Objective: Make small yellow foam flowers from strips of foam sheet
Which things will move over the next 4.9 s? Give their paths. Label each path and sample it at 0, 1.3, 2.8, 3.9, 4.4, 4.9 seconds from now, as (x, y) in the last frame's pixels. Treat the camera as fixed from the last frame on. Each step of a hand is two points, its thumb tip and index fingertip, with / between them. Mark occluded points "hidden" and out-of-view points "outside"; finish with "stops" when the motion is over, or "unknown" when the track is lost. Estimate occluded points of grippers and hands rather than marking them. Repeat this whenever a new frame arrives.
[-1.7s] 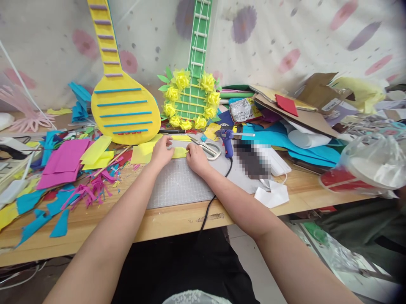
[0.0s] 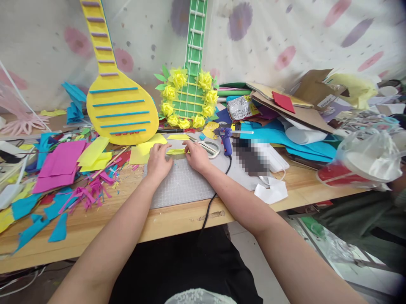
left hand: (171, 158)/(172, 146) (171, 155)/(170, 146) (169, 158)/(173, 155) (177, 152)/(178, 152) (172, 157)/(179, 154) (174, 158)/(179, 154)

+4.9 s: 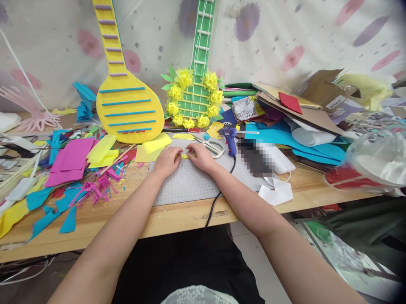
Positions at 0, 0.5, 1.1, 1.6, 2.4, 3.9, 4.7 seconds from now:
yellow foam strip: (184, 156) (180, 153) (179, 148) (178, 149) (176, 148) (176, 149) (180, 147)
left hand: (178, 156)/(183, 153) (180, 154)/(179, 147) (178, 149)/(172, 145) (180, 150)/(172, 145) (179, 150)/(171, 144) (179, 151)/(170, 146) (168, 145)/(160, 140)
right hand: (189, 154)/(186, 150) (187, 152)/(185, 144) (183, 150)/(186, 143) (180, 152)/(186, 145) (182, 150)/(185, 145) (183, 148)/(188, 144) (186, 149)/(193, 143)

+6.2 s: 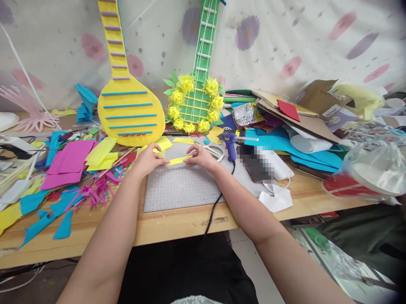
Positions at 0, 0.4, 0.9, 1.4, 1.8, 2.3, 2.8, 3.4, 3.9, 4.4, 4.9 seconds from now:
yellow foam strip: (178, 160) (182, 157) (183, 160) (182, 161) (184, 160) (186, 151) (185, 141) stops
yellow foam strip: (140, 153) (140, 153) (140, 153) (140, 153) (140, 153) (149, 157) (147, 159) (168, 164) (171, 159) stops
left hand: (170, 162)/(161, 152) (179, 156)/(175, 146) (181, 162)/(180, 155) (181, 162)/(179, 154) (179, 162)/(179, 154) (156, 146)/(152, 139) (153, 150)/(152, 143) (164, 158)/(168, 145) (160, 165)/(168, 152) (167, 160)/(163, 154) (164, 160)/(159, 153)
right hand: (184, 162)/(188, 154) (188, 158)/(193, 152) (186, 160)/(191, 155) (183, 159)/(186, 154) (188, 158)/(192, 154) (192, 149)/(196, 147) (197, 138)/(196, 133) (184, 160)/(181, 152) (191, 161)/(181, 153) (186, 158)/(184, 153) (183, 157)/(185, 150)

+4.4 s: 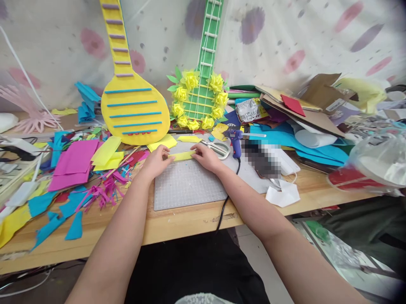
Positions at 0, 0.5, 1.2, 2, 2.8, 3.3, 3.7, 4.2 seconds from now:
left hand: (174, 159)/(169, 153) (170, 158)/(165, 151) (170, 158)/(165, 150) (182, 157)/(177, 157) (181, 158)/(177, 157) (181, 158)/(176, 156) (165, 161)/(167, 156) (173, 157)/(172, 152)
right hand: (193, 156)/(190, 151) (189, 155)/(190, 147) (189, 154)/(191, 147) (188, 154)/(190, 148) (187, 156)/(191, 145) (189, 155)/(183, 146) stops

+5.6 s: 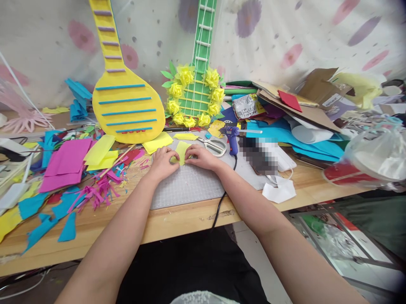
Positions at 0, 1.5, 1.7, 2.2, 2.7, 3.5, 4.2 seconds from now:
left hand: (177, 163)/(179, 160) (180, 160)/(179, 160) (181, 161)/(180, 160) (180, 161)/(180, 160) (183, 161)/(180, 160) (168, 158)/(176, 156) (182, 159)/(179, 159)
right hand: (186, 162)/(185, 161) (183, 159)/(188, 159) (184, 159)/(187, 158) (189, 157)/(188, 155) (187, 159)/(187, 155) (192, 156)/(187, 154) (186, 159)/(184, 158)

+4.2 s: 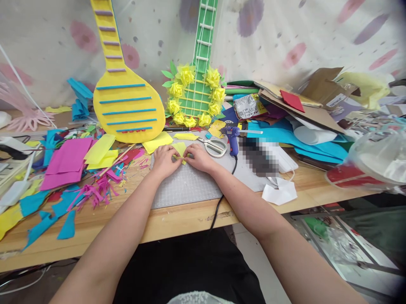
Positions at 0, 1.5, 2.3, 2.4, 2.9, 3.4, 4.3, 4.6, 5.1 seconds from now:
left hand: (181, 159)/(179, 159) (178, 159)/(180, 158) (179, 160)/(180, 158) (178, 160)/(180, 158) (167, 159)/(176, 156) (174, 153)/(175, 149) (175, 154)/(176, 147) (172, 158)/(178, 142) (178, 158)/(178, 143)
right hand: (185, 159)/(184, 158) (181, 161)/(183, 158) (181, 162)/(183, 158) (181, 163)/(183, 158) (183, 161)/(183, 158) (188, 156)/(185, 152) (185, 161)/(180, 154) (193, 153)/(184, 155) (185, 155)/(179, 155)

